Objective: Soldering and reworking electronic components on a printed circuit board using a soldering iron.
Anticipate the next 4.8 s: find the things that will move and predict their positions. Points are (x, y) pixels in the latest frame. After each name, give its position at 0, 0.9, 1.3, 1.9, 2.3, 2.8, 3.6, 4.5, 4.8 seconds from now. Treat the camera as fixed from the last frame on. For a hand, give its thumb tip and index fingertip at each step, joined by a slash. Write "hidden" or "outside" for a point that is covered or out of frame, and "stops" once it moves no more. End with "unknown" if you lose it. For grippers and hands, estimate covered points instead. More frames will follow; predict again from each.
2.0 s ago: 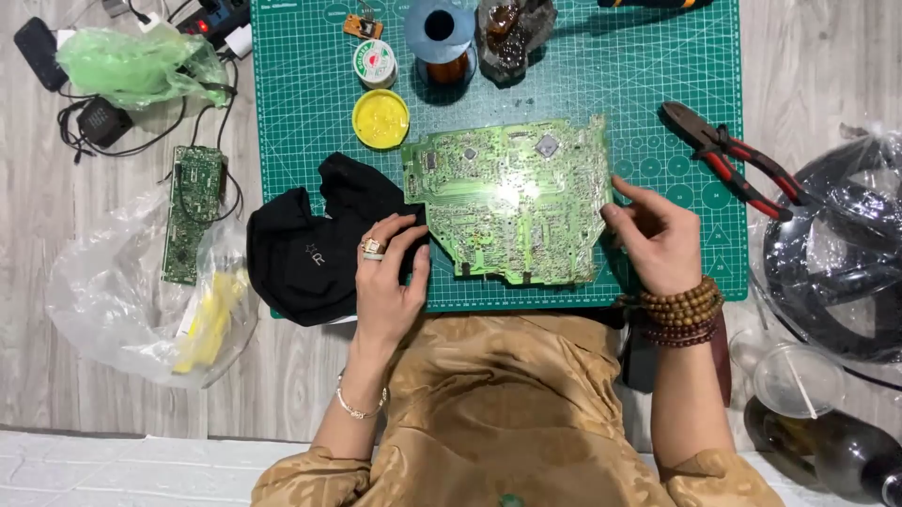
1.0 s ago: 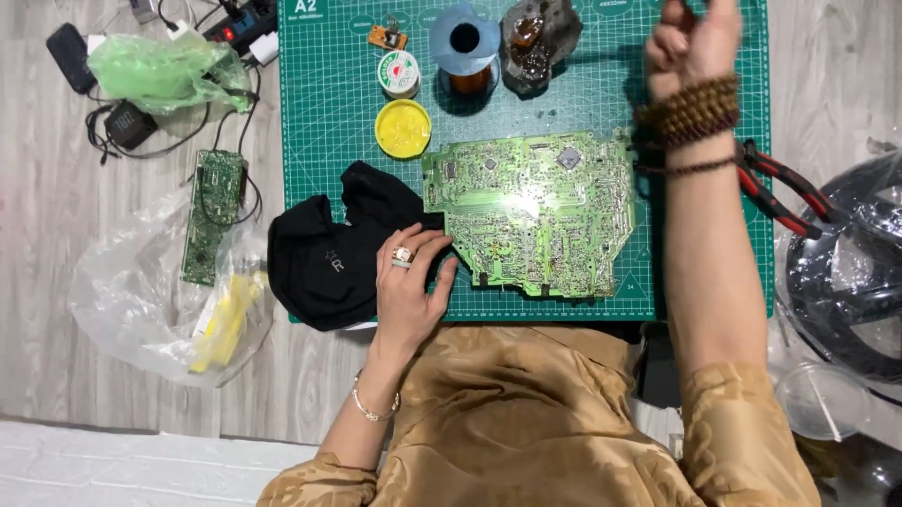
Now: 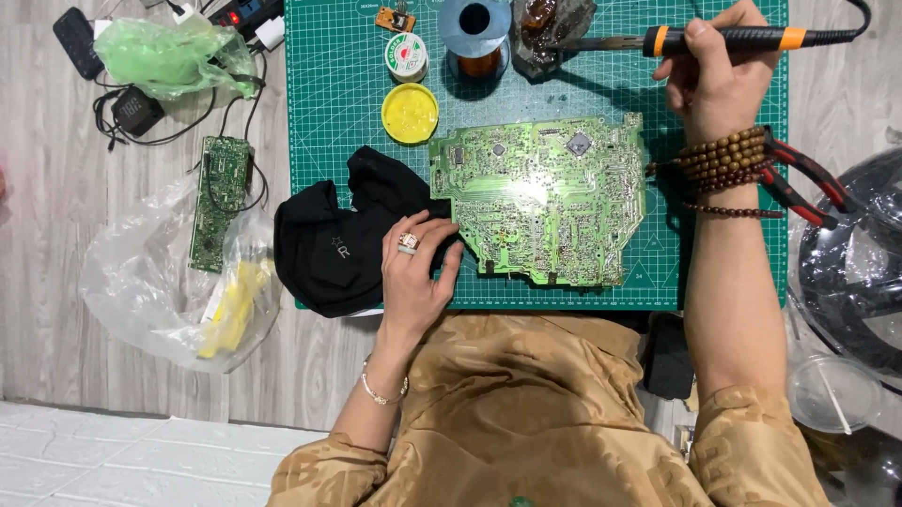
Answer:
black and orange soldering iron: (700, 39) (692, 38) (670, 77) (658, 87) (655, 88) (654, 86) (703, 50) (693, 21) (687, 26)
right hand: (696, 23)/(711, 28) (711, 14)/(724, 6) (686, 50)/(689, 49) (671, 61)/(679, 61) (667, 63)/(684, 57) (667, 63)/(668, 65) (725, 25)/(712, 40) (707, 14)/outside (696, 21)/outside

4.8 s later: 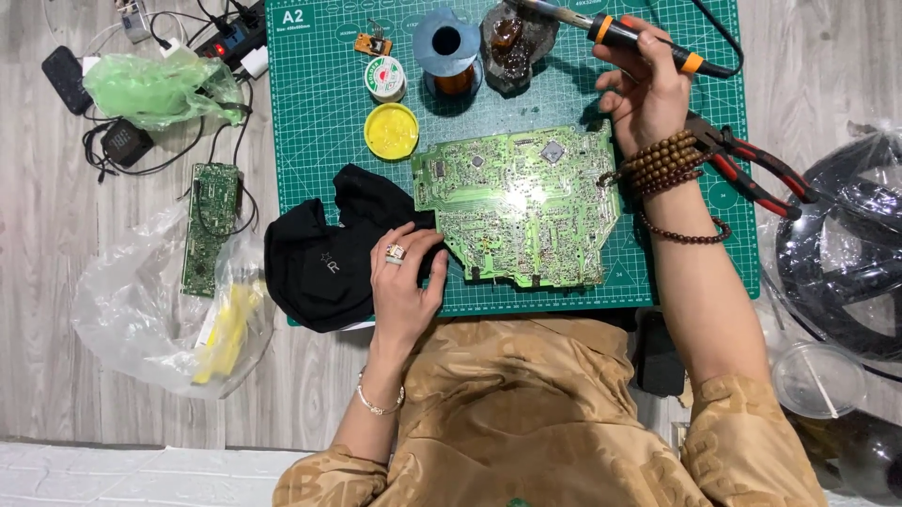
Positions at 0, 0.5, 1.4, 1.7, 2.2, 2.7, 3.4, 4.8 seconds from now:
black and orange soldering iron: (641, 42) (665, 38) (650, 51) (650, 50) (653, 49) (654, 50) (687, 38) (622, 82)
right hand: (649, 37)/(629, 18) (686, 23)/(654, 17) (665, 30)/(642, 36) (662, 31)/(641, 36) (668, 27)/(643, 34) (670, 30)/(644, 37) (713, 13)/(675, 24) (637, 50)/(615, 76)

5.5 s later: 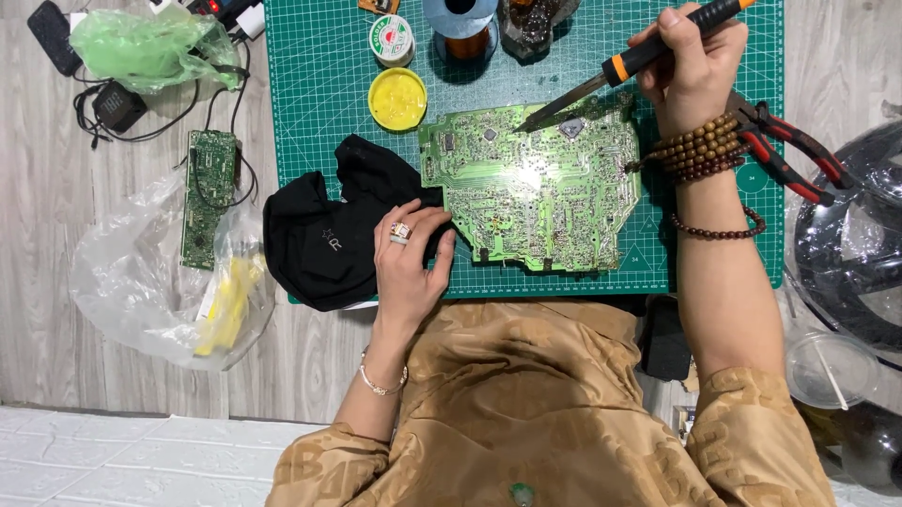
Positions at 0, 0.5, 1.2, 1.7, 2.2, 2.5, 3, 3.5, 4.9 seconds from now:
black and orange soldering iron: (651, 49) (653, 48) (657, 44) (659, 41) (662, 39) (666, 34) (665, 37) (666, 35) (671, 30)
right hand: (671, 12)/(651, 38) (671, 13)/(653, 36) (677, 7)/(660, 32) (674, 6)/(657, 33) (679, 2)/(658, 33) outside/(660, 27) outside/(661, 32) (681, 1)/(665, 29) outside/(670, 26)

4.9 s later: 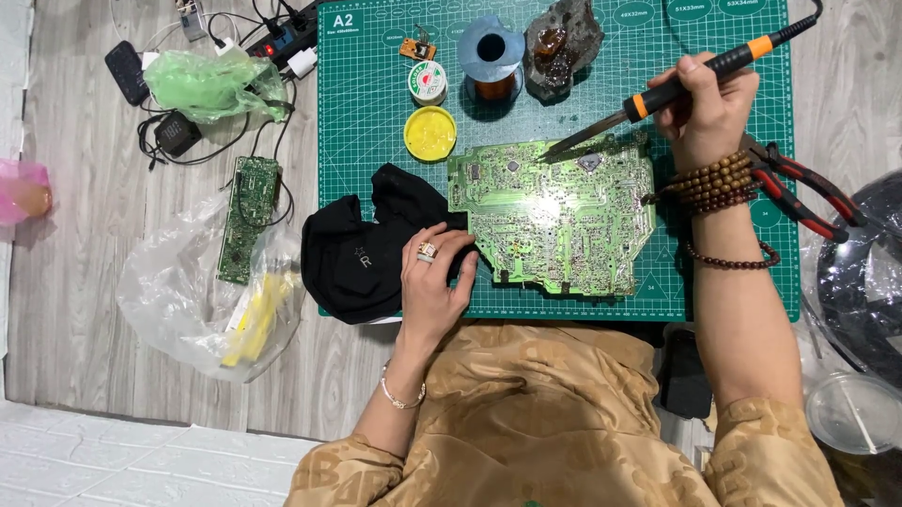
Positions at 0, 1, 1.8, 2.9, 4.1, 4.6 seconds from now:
black and orange soldering iron: (671, 87) (724, 55) (710, 31) (666, 20) (696, 21) (696, 21)
black cloth: (368, 246) (368, 246) (368, 246) (368, 246) (408, 241) (414, 241)
left hand: (474, 258)/(471, 239) (470, 258)/(470, 239) (471, 257)/(468, 238) (460, 270)/(457, 251) (537, 180)/(541, 168) (515, 165)/(520, 158)
right hand: (687, 59)/(670, 84) (755, 26)/(723, 48) (740, 13)/(707, 29) outside/(648, 37) (596, 147)/(592, 141) (595, 145)/(591, 140)

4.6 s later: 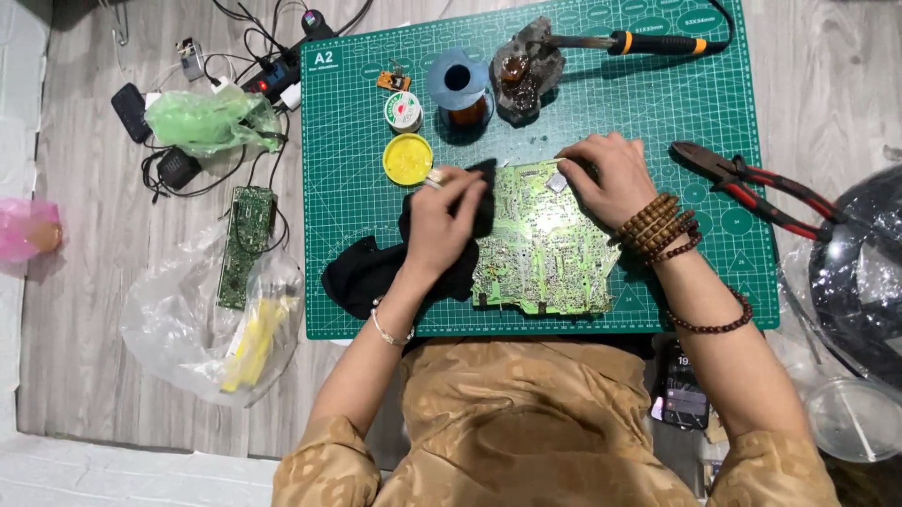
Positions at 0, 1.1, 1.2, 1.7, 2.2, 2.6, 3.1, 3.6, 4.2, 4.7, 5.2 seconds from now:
black cloth: (392, 263) (421, 233) (426, 234) (433, 233) (429, 231) (432, 230) (430, 234) (425, 249) (409, 250) (427, 254) (419, 243)
left hand: (481, 186)/(487, 179) (554, 189)/(564, 170) (557, 199)/(564, 184) (559, 209)/(562, 197) (557, 208)/(557, 198) (564, 208)/(567, 188) (562, 212)/(565, 191) (515, 177)/(526, 179) (520, 191)/(521, 185) (528, 191)/(536, 184) (531, 186)/(542, 180)
right hand: (562, 162)/(559, 157) (583, 133)/(573, 161) (590, 130)/(569, 158) (585, 133)/(571, 161) (590, 124)/(565, 139) (595, 123)/(566, 133) (594, 127)/(564, 132) (560, 162)/(556, 136) (537, 176)/(532, 170) (551, 180)/(549, 185) (553, 182)/(539, 168)

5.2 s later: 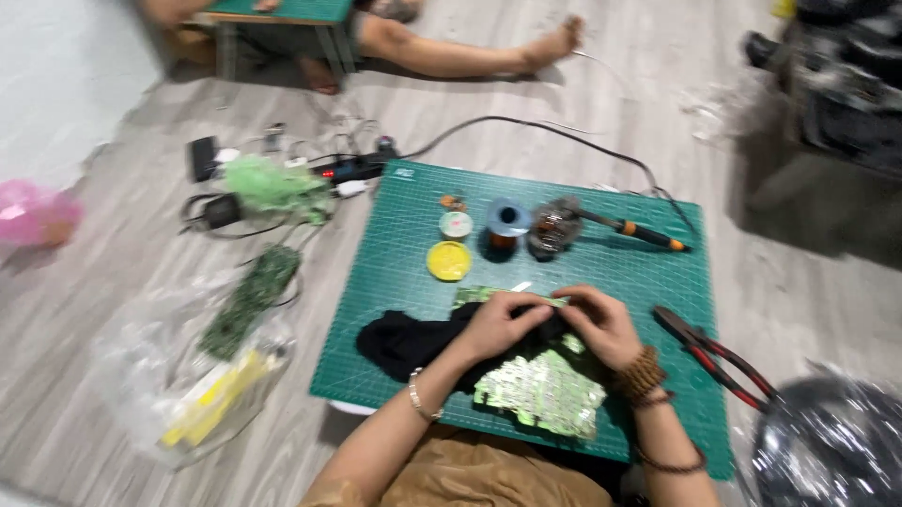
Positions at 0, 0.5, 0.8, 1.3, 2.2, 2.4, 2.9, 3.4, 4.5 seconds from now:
black cloth: (430, 335) (426, 336) (430, 338) (447, 321) (337, 323) (361, 315) (366, 341) (427, 318) (361, 354)
left hand: (546, 312)/(554, 310) (527, 294)/(541, 299) (533, 296)/(544, 302) (428, 253)/(437, 242) (273, 322)/(251, 289) (296, 308)/(295, 280) (307, 345)/(310, 314) (460, 320)/(454, 282) (435, 322)/(428, 311)
right hand: (561, 315)/(552, 302) (540, 305)/(539, 288) (549, 313)/(554, 283) (583, 296)/(585, 283) (592, 308)/(580, 306) (598, 305)/(583, 302) (600, 305)/(588, 304) (595, 313)/(588, 307) (591, 308)/(586, 306)

